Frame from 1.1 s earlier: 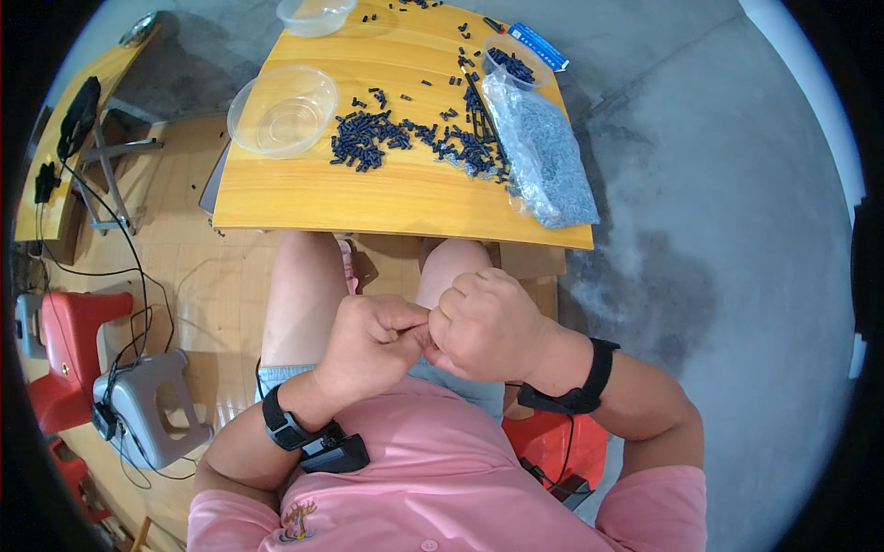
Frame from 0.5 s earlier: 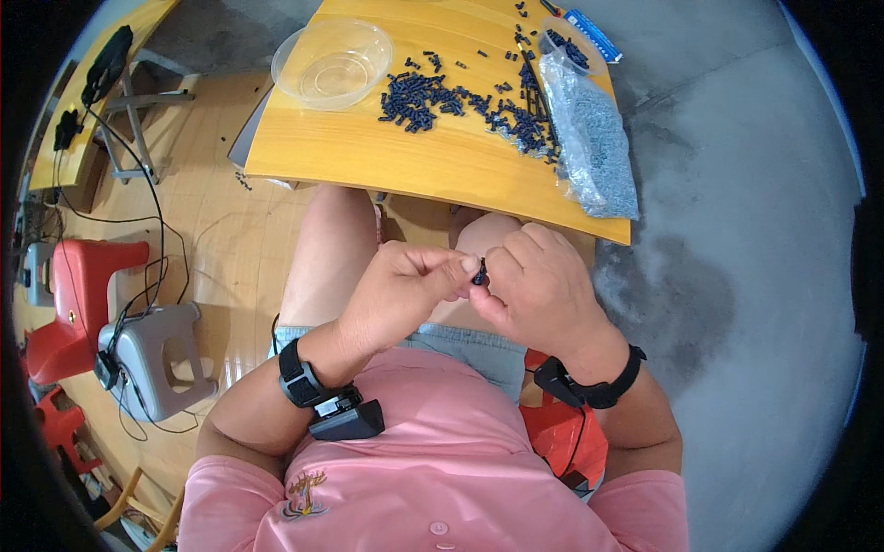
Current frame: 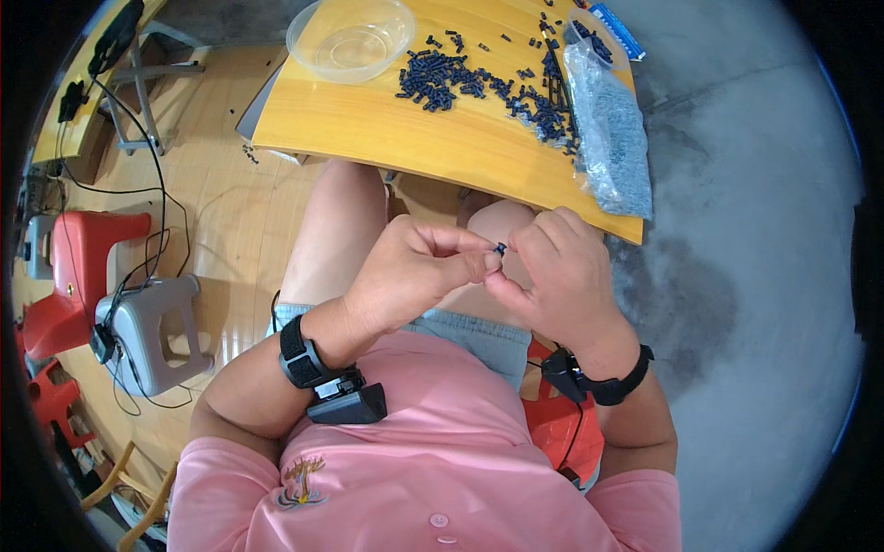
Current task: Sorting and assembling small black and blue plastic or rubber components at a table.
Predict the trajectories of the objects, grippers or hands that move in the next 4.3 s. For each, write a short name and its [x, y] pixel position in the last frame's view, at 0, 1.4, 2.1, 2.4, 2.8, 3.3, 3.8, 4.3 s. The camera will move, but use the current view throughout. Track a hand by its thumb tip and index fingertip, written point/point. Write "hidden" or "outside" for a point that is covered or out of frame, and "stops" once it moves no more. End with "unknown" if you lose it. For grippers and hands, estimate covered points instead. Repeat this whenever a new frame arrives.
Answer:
left hand: [492, 263]/[499, 257] [496, 265]/[498, 259] [497, 275]/[488, 269] [500, 278]/[493, 280] [495, 266]/[493, 258] [491, 265]/[484, 259] [494, 265]/[500, 275] [487, 255]/[493, 262]
right hand: [503, 273]/[523, 256] [510, 280]/[508, 241] [505, 262]/[512, 257] [510, 259]/[513, 256] [513, 247]/[517, 241] [507, 252]/[512, 247] [504, 248]/[508, 245] [488, 276]/[493, 239]

